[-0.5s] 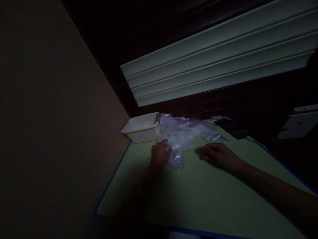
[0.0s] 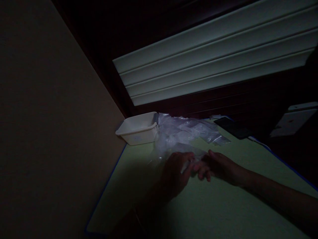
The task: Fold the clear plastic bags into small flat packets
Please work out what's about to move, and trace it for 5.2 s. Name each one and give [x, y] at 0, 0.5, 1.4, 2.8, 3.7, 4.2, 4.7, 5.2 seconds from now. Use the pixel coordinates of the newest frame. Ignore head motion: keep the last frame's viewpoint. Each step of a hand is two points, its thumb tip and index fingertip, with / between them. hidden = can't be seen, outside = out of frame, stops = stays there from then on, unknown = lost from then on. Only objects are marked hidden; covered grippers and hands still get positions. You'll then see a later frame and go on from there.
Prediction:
large clear plastic bag: [191, 158] [202, 168] [202, 157] [205, 178] [205, 180] [201, 176] [196, 181] [194, 178]
left hand: [192, 163]/[194, 156] [202, 181]/[205, 167] [171, 151]/[176, 148] [198, 185]/[204, 186] [203, 197]/[202, 172] [201, 204]/[203, 175] [203, 212]/[195, 164] [196, 208]/[192, 163]
right hand: [206, 150]/[197, 164] [219, 193]/[191, 152] [207, 151]/[211, 152] [206, 159]/[199, 152] [206, 176]/[195, 153] [212, 151]/[207, 138] [215, 169]/[203, 159] [216, 187]/[199, 174]

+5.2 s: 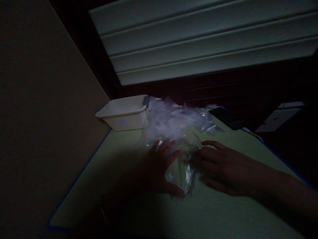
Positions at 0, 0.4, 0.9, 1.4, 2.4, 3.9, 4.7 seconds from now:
large clear plastic bag: [183, 169] [183, 172] [179, 177] [180, 180] [185, 178] [190, 181] [193, 187]
left hand: [181, 199]/[182, 152] [181, 164]/[174, 143] [175, 157]/[174, 149] [185, 173]/[181, 153] [180, 158]/[180, 160] [197, 127]/[196, 121] [173, 156]/[171, 145]
right hand: [205, 178]/[188, 164] [205, 181]/[205, 185] [205, 190]/[196, 192] [207, 194]/[195, 195] [199, 191]/[189, 184] [198, 195]/[190, 187] [196, 177]/[189, 172]

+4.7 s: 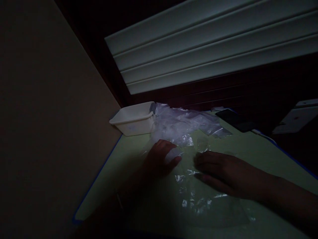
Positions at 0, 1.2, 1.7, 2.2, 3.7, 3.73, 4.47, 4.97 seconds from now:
large clear plastic bag: [201, 189] hidden [206, 189] [206, 188] [215, 184] [215, 184] [216, 185] [214, 186]
left hand: [180, 159]/[178, 149] [172, 153]/[168, 162] [172, 154]/[169, 158] [172, 154]/[170, 153] [222, 220]/[220, 185] [221, 219]/[219, 184] [215, 222]/[214, 183] [215, 219]/[213, 182]

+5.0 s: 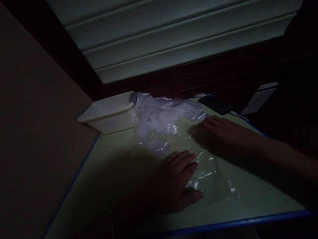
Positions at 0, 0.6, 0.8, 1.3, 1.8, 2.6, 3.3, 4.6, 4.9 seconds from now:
large clear plastic bag: [201, 169] [192, 171] [193, 168] [200, 168] [203, 170] stops
left hand: [205, 201]/[201, 166] [205, 203]/[202, 169] [207, 196]/[202, 165] [223, 198]/[213, 161] [219, 207]/[213, 165] [199, 184]/[197, 161] [194, 178]/[196, 151] [199, 182]/[198, 158] [201, 183]/[199, 156]
right hand: [208, 139]/[198, 132] [202, 148]/[199, 147] unknown

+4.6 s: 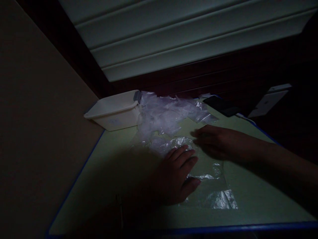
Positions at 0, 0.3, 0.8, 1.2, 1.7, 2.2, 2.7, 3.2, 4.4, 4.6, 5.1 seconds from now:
large clear plastic bag: [203, 174] [204, 175] [204, 174] [204, 175] [204, 175] [203, 167] [195, 170] [193, 174] [197, 178] stops
right hand: [205, 147]/[196, 146] [205, 152]/[195, 149] [208, 153]/[198, 145] unknown

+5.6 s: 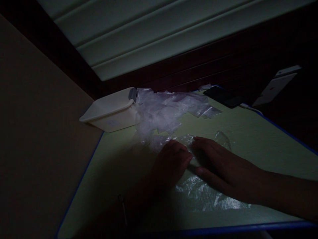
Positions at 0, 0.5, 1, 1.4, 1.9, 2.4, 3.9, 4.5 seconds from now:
large clear plastic bag: [201, 178] [201, 178] [201, 179] [201, 179] [202, 178] [201, 176] [197, 173] [196, 173]
small clear plastic bag: [158, 143] [158, 143] [158, 143] [158, 143] [158, 143] [158, 143] [162, 142] [167, 148]
left hand: [192, 158]/[192, 160] [192, 159]/[192, 161] [195, 163]/[194, 163] [195, 166]/[194, 163] [193, 165]/[194, 156] [189, 145]/[191, 139] [157, 135]/[160, 133] [165, 142]/[167, 141]
right hand: [199, 173]/[192, 148] [198, 173]/[191, 156] [199, 173]/[192, 161] [200, 174]/[190, 159] [199, 173]/[191, 163] [198, 173]/[192, 164] [197, 173]/[191, 161] [198, 173]/[191, 160]

